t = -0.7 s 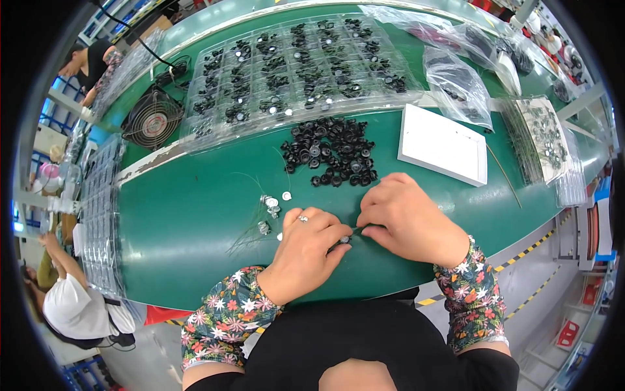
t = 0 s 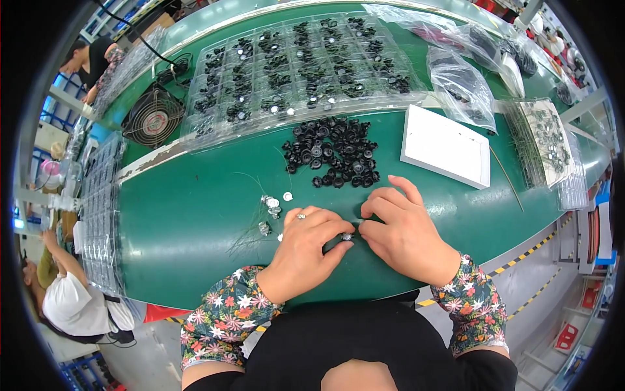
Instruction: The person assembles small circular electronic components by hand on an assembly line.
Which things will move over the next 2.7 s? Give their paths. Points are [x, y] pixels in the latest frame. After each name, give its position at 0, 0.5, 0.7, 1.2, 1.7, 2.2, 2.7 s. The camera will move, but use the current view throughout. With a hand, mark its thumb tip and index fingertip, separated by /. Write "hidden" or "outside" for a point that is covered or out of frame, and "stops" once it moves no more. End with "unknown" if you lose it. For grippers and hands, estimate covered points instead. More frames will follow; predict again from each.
left hand: [349, 246]/[353, 232] [350, 249]/[354, 237] [308, 211]/[301, 198] [307, 208]/[303, 199] [315, 213]/[315, 200] [312, 210]/[312, 193] [312, 213]/[310, 195]
right hand: [375, 238]/[374, 234] [417, 221]/[412, 207] [392, 202]/[386, 183] [330, 209]/[320, 196] [328, 204]/[329, 198] [331, 207]/[332, 199] [328, 212]/[328, 203]

